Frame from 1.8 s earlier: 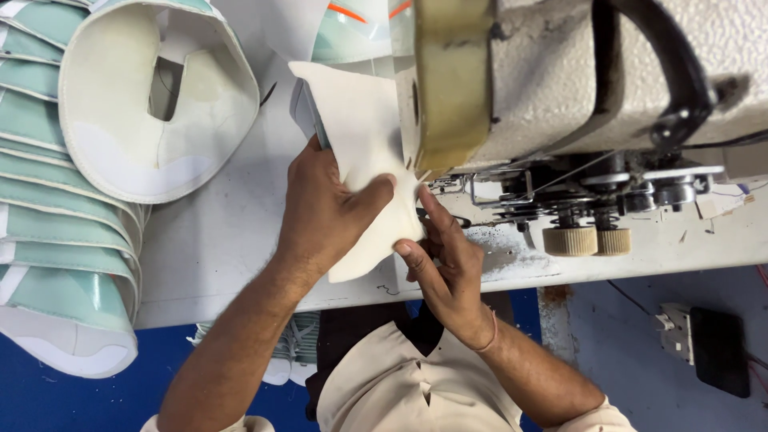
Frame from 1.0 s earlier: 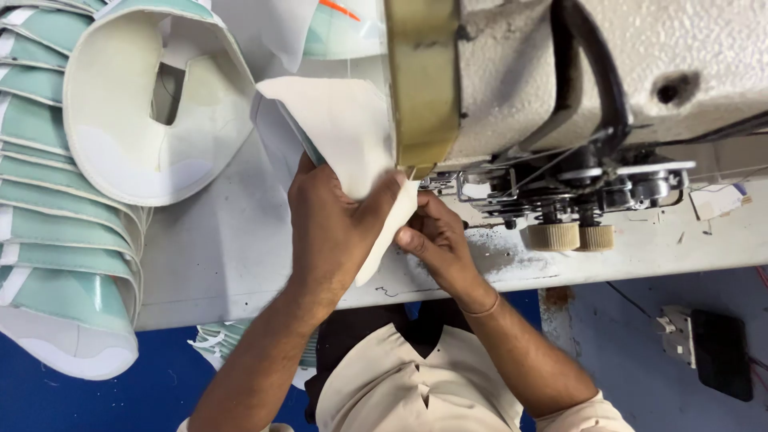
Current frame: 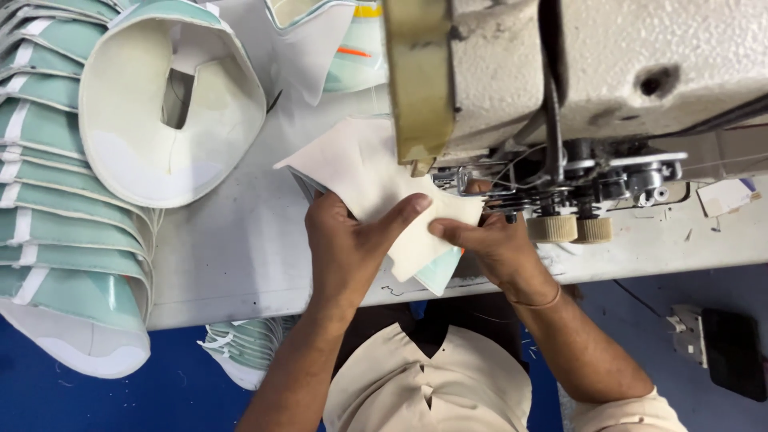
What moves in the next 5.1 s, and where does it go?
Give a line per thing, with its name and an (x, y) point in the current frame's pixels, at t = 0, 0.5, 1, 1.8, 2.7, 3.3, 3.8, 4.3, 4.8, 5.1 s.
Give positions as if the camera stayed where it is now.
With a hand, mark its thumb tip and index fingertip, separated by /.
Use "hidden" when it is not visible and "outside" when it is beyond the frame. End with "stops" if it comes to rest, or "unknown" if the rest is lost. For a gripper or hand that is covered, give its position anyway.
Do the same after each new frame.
mint shoe upper with white lining: (378, 192) (379, 199) (375, 172) (382, 155) (386, 192) (381, 212) (363, 221) (383, 204) (376, 188) (376, 191)
left hand: (414, 196)/(392, 177) (398, 198)/(387, 177) (388, 167)/(383, 147) (425, 188)/(410, 161) (395, 169)/(407, 144) (382, 173)/(374, 138) (356, 169)/(355, 141) (386, 174)/(380, 152) (415, 209)/(375, 164) (392, 190)/(379, 168)
right hand: (439, 228)/(443, 197) (461, 212)/(467, 197) (443, 220)/(438, 193) (448, 208)/(448, 193) (448, 208)/(439, 211) (476, 207)/(470, 182) (480, 193)/(470, 168) (477, 208)/(460, 184) (434, 222)/(422, 212) (423, 230)/(414, 240)

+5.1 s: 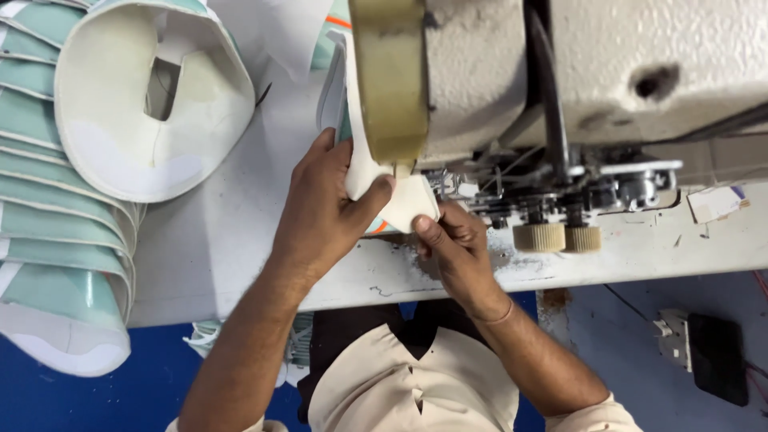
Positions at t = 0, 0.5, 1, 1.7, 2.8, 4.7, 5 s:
mint shoe upper with white lining: (374, 180) (370, 175) (378, 131) (359, 163) (353, 138) (254, 270) (295, 326)
left hand: (390, 178)/(378, 156) (389, 159)/(389, 129) (397, 155)/(394, 119) (377, 184)/(357, 116) (372, 152)/(359, 95) (192, 392)/(254, 223) outside/(333, 283)
right hand: (420, 221)/(411, 232) (406, 213)/(392, 220) (406, 203)/(390, 192) (418, 200)/(401, 204) (400, 205)/(385, 200) outside (362, 399)/(340, 405)

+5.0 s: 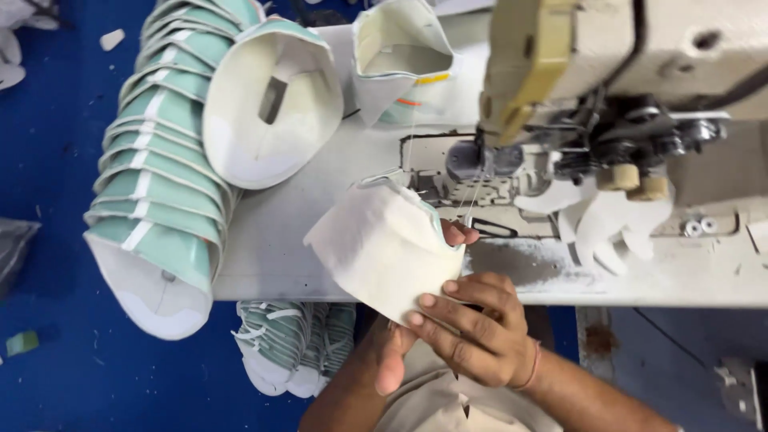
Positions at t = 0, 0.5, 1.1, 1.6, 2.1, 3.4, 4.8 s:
mint shoe upper with white lining: (384, 246) (443, 243) (448, 239) (444, 245) (446, 227) (460, 231) (450, 218)
left hand: (380, 364)/(417, 216) (441, 297)/(455, 229) (440, 286)/(456, 227) (416, 268)/(434, 221) (458, 277)/(456, 230) (452, 300)/(476, 239) (442, 289)/(448, 238)
right hand: (430, 325)/(416, 316) (502, 225)/(526, 221) (502, 200)/(536, 194) (465, 194)/(510, 200) (506, 266)/(537, 222) (505, 197)/(486, 198) (508, 212)/(487, 191)

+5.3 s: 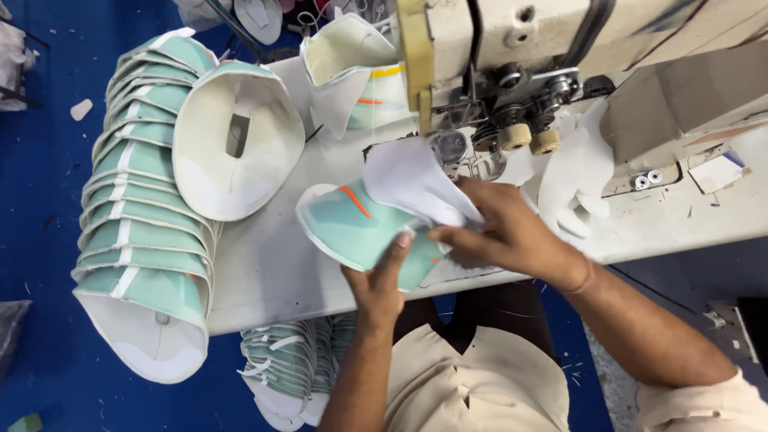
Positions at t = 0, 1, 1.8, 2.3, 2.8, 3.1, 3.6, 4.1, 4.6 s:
mint shoe upper with white lining: (384, 214) (344, 210) (319, 137) (379, 110) (369, 99) stops
mint shoe upper with white lining: (239, 142) (239, 142) (239, 142) (239, 142) (230, 120) (364, 248) (375, 285) (366, 299) (380, 267)
mint shoe upper with white lining: (354, 74) (354, 74) (341, 20) (323, 58) stops
left hand: (404, 241)/(379, 215) (346, 237)/(335, 206) (301, 142)/(292, 125) (341, 129)/(331, 121) (243, 96)/(235, 74) (334, 301)/(325, 256) (360, 349)/(393, 282) (402, 375)/(417, 324) (407, 343)/(419, 322)
right hand: (444, 238)/(451, 201) (400, 333)/(374, 326) (382, 258)/(367, 213) (540, 221)/(538, 204) (459, 265)/(453, 253) (428, 238)/(415, 187) (460, 289)/(422, 235) (515, 290)/(472, 274) (432, 257)/(427, 250)

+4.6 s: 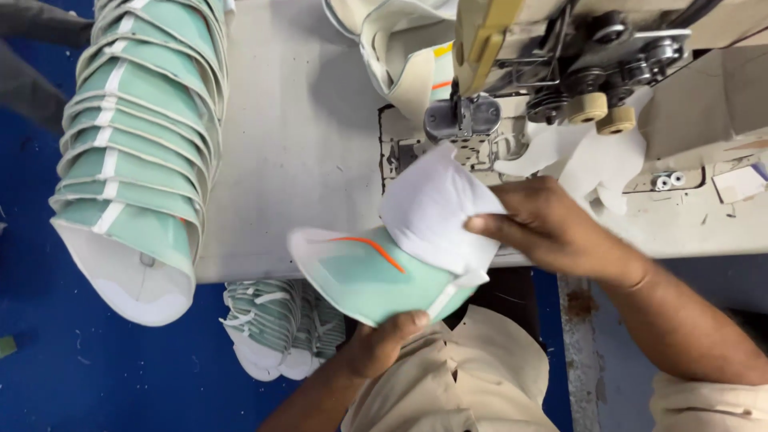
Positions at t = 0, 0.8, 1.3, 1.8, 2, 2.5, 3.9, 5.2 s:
mint shoe upper with white lining: (402, 246) (420, 261) (427, 275) (423, 250) (424, 248) (420, 249) (413, 228) (386, 272)
left hand: (425, 328)/(437, 308) (456, 351)/(479, 327) (476, 369)/(476, 361) (398, 322)/(433, 255) (383, 315)/(412, 253) (373, 302)/(408, 243) (428, 267)/(422, 241) (414, 245)/(399, 206)
right hand: (474, 244)/(465, 236) (431, 219)/(426, 217) (464, 230)/(471, 220) (392, 206)/(387, 201) (393, 199)/(391, 195) (375, 190)/(378, 187) (461, 258)/(458, 218) (407, 321)/(389, 316)

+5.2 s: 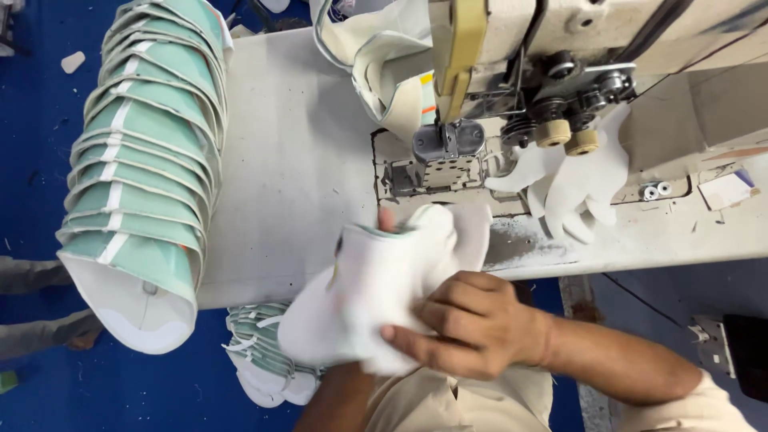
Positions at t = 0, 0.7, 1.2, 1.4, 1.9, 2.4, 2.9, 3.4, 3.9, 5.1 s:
mint shoe upper with white lining: (384, 288) (366, 260) (358, 238) (347, 234) (310, 220) (376, 248) (395, 259) (369, 222) (332, 212) (332, 238)
black thread snips: hidden (469, 214) (469, 214) (469, 214) (469, 214) (469, 214) (469, 214) (469, 214) (469, 214) (449, 257)
left hand: (410, 260)/(394, 223) (344, 259)/(353, 202) (310, 233)/(337, 189) (297, 233)/(323, 185) (264, 228)/(271, 176) (404, 242)/(402, 187) (394, 313)/(400, 246) (405, 284)/(403, 252) (375, 279)/(366, 240) (355, 285)/(341, 229)
right hand: (405, 335)/(386, 331) (443, 309)/(431, 294) (445, 295)/(467, 265) (447, 301)/(462, 255) (447, 389)/(465, 367) (511, 279)/(521, 252) (453, 301)/(458, 271) (558, 311)/(555, 316) (497, 320)/(489, 304) (449, 273)/(445, 233)

